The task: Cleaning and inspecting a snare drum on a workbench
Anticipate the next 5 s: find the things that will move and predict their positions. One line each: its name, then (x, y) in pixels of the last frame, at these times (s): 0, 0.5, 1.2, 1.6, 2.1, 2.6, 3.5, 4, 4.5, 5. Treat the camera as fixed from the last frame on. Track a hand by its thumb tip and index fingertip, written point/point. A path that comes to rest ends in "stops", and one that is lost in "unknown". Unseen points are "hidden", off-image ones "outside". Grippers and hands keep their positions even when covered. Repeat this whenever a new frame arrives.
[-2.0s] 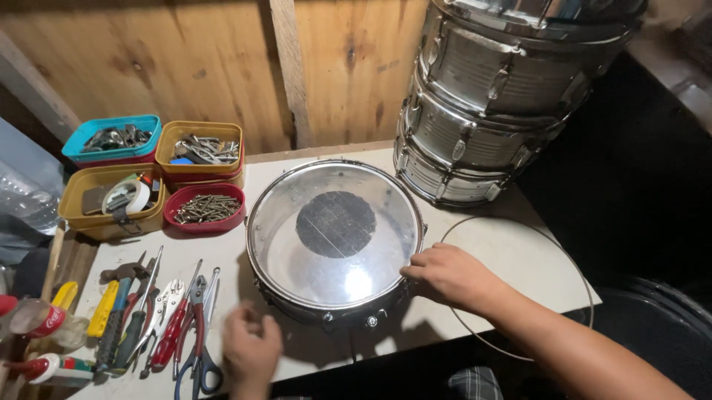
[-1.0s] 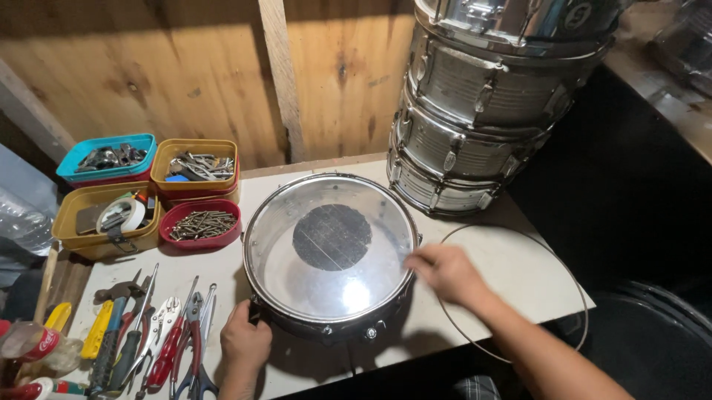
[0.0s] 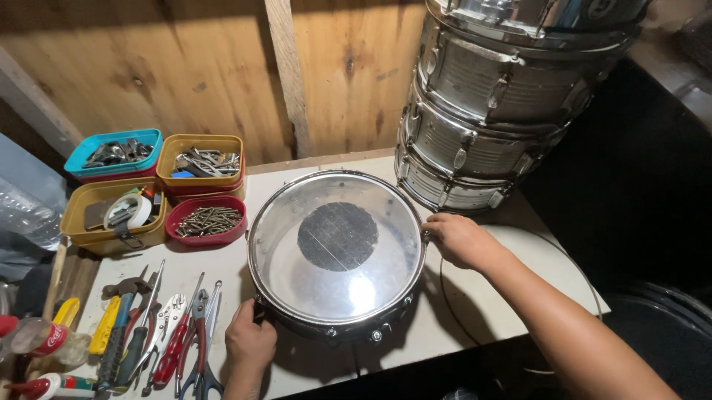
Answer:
left hand: (260, 324)/(262, 302) (260, 324)/(261, 303) (263, 329)/(264, 309) (269, 335)/(256, 309) (261, 323)/(251, 306) (264, 321)/(255, 307) (263, 325)/(258, 310) stops
right hand: (427, 238)/(419, 230) (419, 235)/(438, 232) (419, 218)/(441, 238) (432, 227)/(437, 227) (455, 236)/(432, 218) (440, 238)/(423, 225) (439, 232)/(423, 229) (450, 232)/(424, 229) (437, 233)/(421, 228) (449, 235)/(433, 234)

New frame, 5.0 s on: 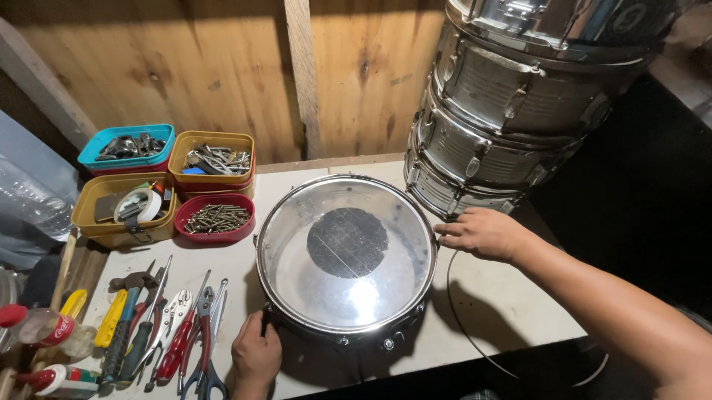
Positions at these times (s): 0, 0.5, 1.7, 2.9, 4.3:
snare drum with clear head and black dot: (346, 257) (344, 255) (344, 256) (344, 256) (333, 267)
small metal drum key: (438, 237) (437, 241) (434, 287) (427, 287) hidden
left hand: (268, 326)/(264, 312) (267, 326)/(264, 311) (287, 342)/(280, 329) (287, 342)/(282, 331) (365, 366)/(347, 378)
right hand: (459, 243)/(443, 241) (433, 240)/(449, 237) (440, 287)/(432, 284) (445, 293)/(431, 290) (416, 216)/(431, 230)

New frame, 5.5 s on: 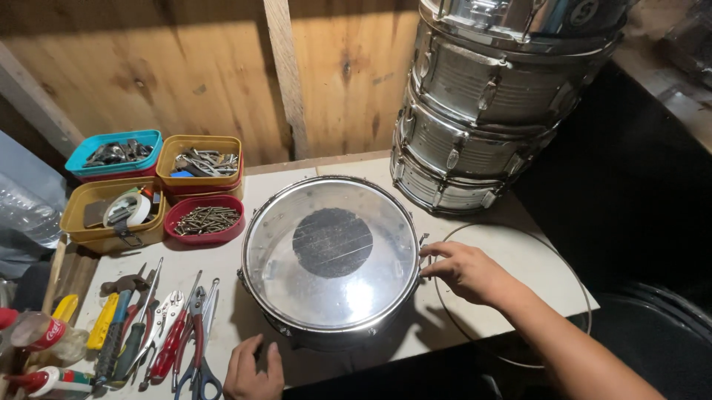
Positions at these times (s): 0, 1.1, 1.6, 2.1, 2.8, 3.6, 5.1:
snare drum with clear head and black dot: (330, 257) (328, 253) (329, 249) (333, 250) (344, 251) stops
small metal drum key: (425, 254) (415, 262) (416, 259) (424, 240) (435, 213) (428, 283) (422, 285)
left hand: (269, 342)/(261, 337) (282, 349)/(272, 354) (282, 339)/(274, 345) (316, 347)/(304, 355) (357, 350)/(335, 358) (282, 325)/(274, 308) (282, 326)/(273, 310)
right hand: (451, 271)/(421, 277) (426, 261)/(407, 255) (424, 259)/(421, 256) (417, 231)/(435, 247) (435, 209)/(435, 222) (449, 285)/(424, 292) (438, 292)/(428, 294)

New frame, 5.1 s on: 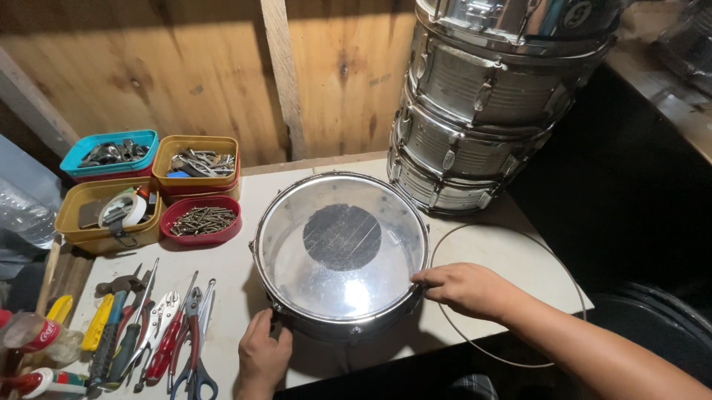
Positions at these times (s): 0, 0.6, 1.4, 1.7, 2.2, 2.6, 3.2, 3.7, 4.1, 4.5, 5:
snare drum with clear head and black dot: (340, 251) (335, 250) (331, 252) (332, 251) (330, 252) (331, 250) (325, 257) stops
small metal drum key: (421, 286) (409, 290) (393, 299) hidden hidden hidden hidden (415, 240) (408, 267) (400, 296) (399, 298)
left hand: (281, 327)/(272, 310) (262, 322)/(261, 302) (253, 321)/(254, 302) (255, 320)/(252, 301) (252, 323)/(254, 303) (276, 332)/(274, 327) (327, 356)/(315, 350) stops
right hand: (436, 292)/(426, 295) (422, 298)/(417, 296) (413, 308)/(419, 305) (420, 302)/(398, 302) (415, 297)/(392, 287) (407, 272)/(431, 275) (410, 218)/(433, 247) (421, 241)/(411, 240) (428, 243)/(412, 245) (408, 298)/(398, 300) (410, 308)/(405, 310)

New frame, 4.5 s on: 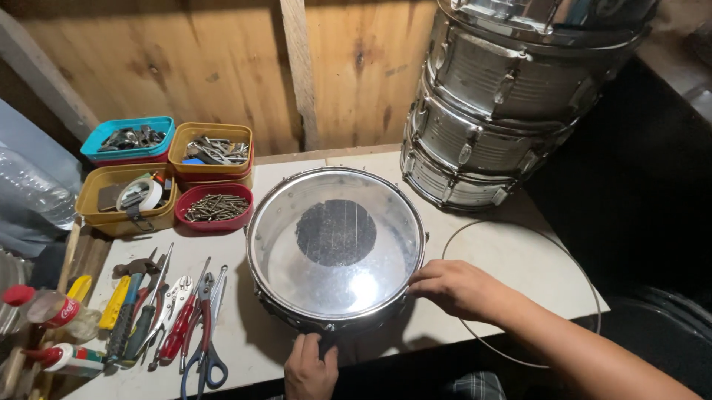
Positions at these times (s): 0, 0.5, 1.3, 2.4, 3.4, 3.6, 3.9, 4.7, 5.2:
small metal drum key: (411, 289) (409, 291) hidden (436, 247) (402, 285) (394, 293) hidden hidden (394, 304)
left hand: (332, 347)/(321, 340) (333, 347)/(322, 340) (265, 309)/(257, 294) (314, 327)/(304, 318) stops
right hand: (419, 291)/(408, 293) (420, 301)/(415, 303) (418, 301)/(405, 283) (434, 242)/(444, 252) (410, 311)/(390, 304) (411, 303)/(390, 308) (401, 308)/(390, 310) (381, 289)/(415, 309) (393, 285)/(402, 308)

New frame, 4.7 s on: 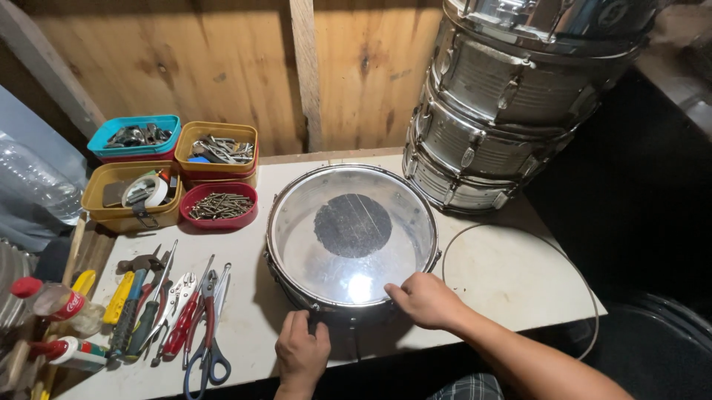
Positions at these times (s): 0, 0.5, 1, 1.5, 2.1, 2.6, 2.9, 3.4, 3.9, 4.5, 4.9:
small metal drum key: hidden (398, 301) (398, 304) (402, 301) (360, 300) hidden hidden hidden hidden hidden hidden
left hand: (317, 325)/(310, 317) (317, 324)/(308, 315) (317, 325)/(308, 315) (317, 326)/(309, 316) (318, 327)/(310, 317) (315, 327)/(310, 323) (311, 327)/(310, 324) (311, 328)/(309, 320) (316, 327)/(310, 331) (316, 326)/(309, 332) (310, 347)/(310, 343)
right hand: (386, 286)/(419, 305) (397, 282)/(406, 305) (398, 313)/(394, 296) (392, 303)/(400, 299) (361, 305)/(350, 294) (325, 313)/(309, 311) (321, 316)/(309, 314) (321, 317)/(301, 307) (307, 307)/(321, 302) (303, 309)/(322, 306) (283, 264)/(272, 264)

